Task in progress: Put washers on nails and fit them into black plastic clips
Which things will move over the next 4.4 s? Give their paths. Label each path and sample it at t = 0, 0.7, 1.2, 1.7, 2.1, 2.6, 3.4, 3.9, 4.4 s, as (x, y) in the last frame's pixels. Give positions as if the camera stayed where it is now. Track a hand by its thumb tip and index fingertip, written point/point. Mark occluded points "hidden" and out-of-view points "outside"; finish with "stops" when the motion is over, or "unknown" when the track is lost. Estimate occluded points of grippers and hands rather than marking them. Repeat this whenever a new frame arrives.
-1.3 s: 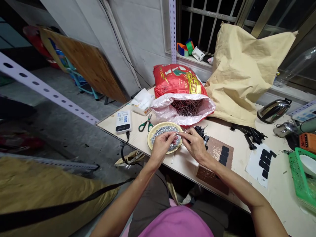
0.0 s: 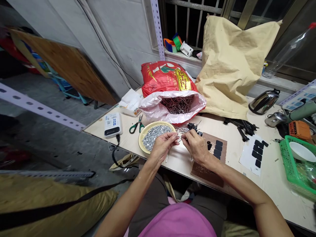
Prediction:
thin metal nail: (180, 135) (183, 136) (183, 137) (184, 140) (184, 139) (184, 140) (183, 143) stops
left hand: (179, 135)/(176, 135) (181, 134)/(178, 136) (183, 136)/(179, 137) (184, 138)/(180, 141) (183, 138)/(181, 139) (185, 139)/(181, 141) (182, 142)/(180, 147) (185, 137)/(180, 147) (185, 138)/(180, 147)
right hand: (182, 136)/(182, 139) (187, 137)/(186, 138) (186, 140)/(186, 139) (186, 141)/(187, 143) (186, 140)/(188, 142) (186, 140)/(188, 142) (185, 144)/(186, 147) (188, 143)/(189, 144) (187, 144)/(188, 145)

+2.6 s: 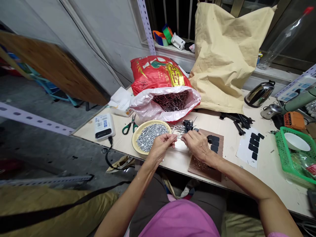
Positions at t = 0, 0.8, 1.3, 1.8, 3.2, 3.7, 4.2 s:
left hand: (179, 136)/(176, 139) (177, 140)/(175, 145) (180, 135)/(176, 145) (180, 136)/(176, 145) (181, 151)/(181, 155) (156, 135)/(156, 135) (157, 134)/(158, 135)
right hand: (181, 137)/(184, 139) (180, 141)/(182, 145) (183, 140)/(185, 141) (182, 141)/(184, 142) (190, 139)/(191, 142) (190, 139)/(191, 141) (182, 136)/(182, 138)

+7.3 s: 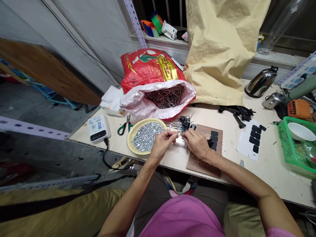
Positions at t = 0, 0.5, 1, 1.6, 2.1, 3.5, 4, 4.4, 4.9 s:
thin metal nail: (180, 134) (180, 135) (183, 137) (218, 135) hidden hidden hidden hidden hidden
black plastic clip: (210, 142) (210, 141) (227, 141) (245, 141) (241, 163) (191, 194) hidden hidden hidden
left hand: (180, 134)/(178, 135) (180, 134)/(177, 136) (181, 137)/(180, 136) (203, 162)/(208, 149) (200, 160)/(208, 149) (186, 133)/(181, 134) (181, 128)/(181, 131) (152, 135)/(154, 135) (153, 135)/(156, 133)
right hand: (182, 137)/(182, 137) (182, 137)/(183, 139) (188, 138)/(187, 139) (222, 136)/(220, 137) (217, 158)/(214, 165) (187, 173)/(186, 181) (193, 172)/(183, 169) (183, 144)/(185, 146) (189, 130)/(182, 128)

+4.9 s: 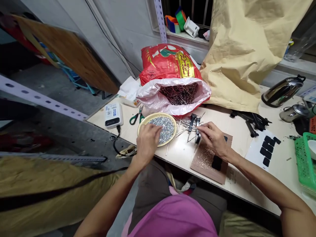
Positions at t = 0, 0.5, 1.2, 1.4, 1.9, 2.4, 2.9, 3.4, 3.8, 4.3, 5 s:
thin metal nail: (194, 128) (200, 139) (188, 147) (189, 144) (192, 143) (193, 146) (195, 146) stops
left hand: (163, 131)/(165, 129) (183, 151)/(185, 151) (185, 143)/(183, 146) (189, 142)/(186, 144) (193, 143)/(188, 144) (194, 144)/(187, 145) (195, 145)/(191, 144) (197, 145)/(192, 147) (196, 144)/(193, 146) (196, 141)/(193, 143) (195, 142)/(189, 150)
right hand: (200, 131)/(193, 128) (205, 141)/(200, 140) (195, 151)/(189, 148) (195, 150)/(188, 147) (197, 149)/(190, 145) (198, 148)/(196, 148) (200, 147)/(199, 150) (201, 148)/(200, 150) (200, 148)/(200, 150) (198, 146)/(197, 147) (198, 146)/(198, 148)

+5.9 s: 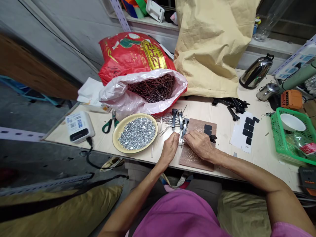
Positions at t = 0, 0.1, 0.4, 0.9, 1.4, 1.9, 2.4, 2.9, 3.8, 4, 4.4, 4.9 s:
thin metal nail: (181, 138) (181, 138) (181, 138) (181, 138) (183, 137) (190, 137) (206, 139) (212, 128) (210, 128) (209, 127) (207, 169) hidden
left hand: (180, 133)/(176, 143) (180, 133)/(175, 143) (180, 133)/(175, 143) (180, 132)/(175, 142) (178, 130)/(179, 141) (191, 138)/(188, 136) (205, 143)/(200, 137) (195, 155)/(197, 143) (193, 153)/(196, 143) (193, 153)/(196, 142) (189, 147)/(189, 142) (182, 127)/(178, 130)
right hand: (184, 137)/(186, 142) (183, 138)/(186, 143) (183, 137)/(186, 141) (184, 137)/(187, 141) (189, 138)/(187, 137) (194, 139)/(191, 139) (211, 141)/(208, 140) (224, 128)/(217, 128) (220, 126)/(215, 128) (219, 127)/(214, 129) (213, 163)/(211, 167) (186, 168)/(183, 180)

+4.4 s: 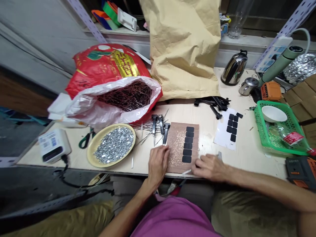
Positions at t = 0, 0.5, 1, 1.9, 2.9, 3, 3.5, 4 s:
thin metal nail: hidden hidden hidden (131, 131) (113, 131) (115, 130) (130, 134) (145, 133)
left hand: (168, 150)/(168, 145) (161, 130)/(160, 134) (156, 135)/(156, 137) (111, 132)/(116, 132) (94, 129)/(104, 131) (97, 129)/(106, 131) (119, 132)/(122, 135) (139, 134)/(140, 133)
right hand: (193, 165)/(193, 169) (171, 173)/(167, 186) (168, 157)/(155, 157) (134, 132)/(135, 133) (122, 133)/(126, 133) (124, 133)/(129, 134) (139, 133)/(140, 135) (151, 133)/(155, 137)

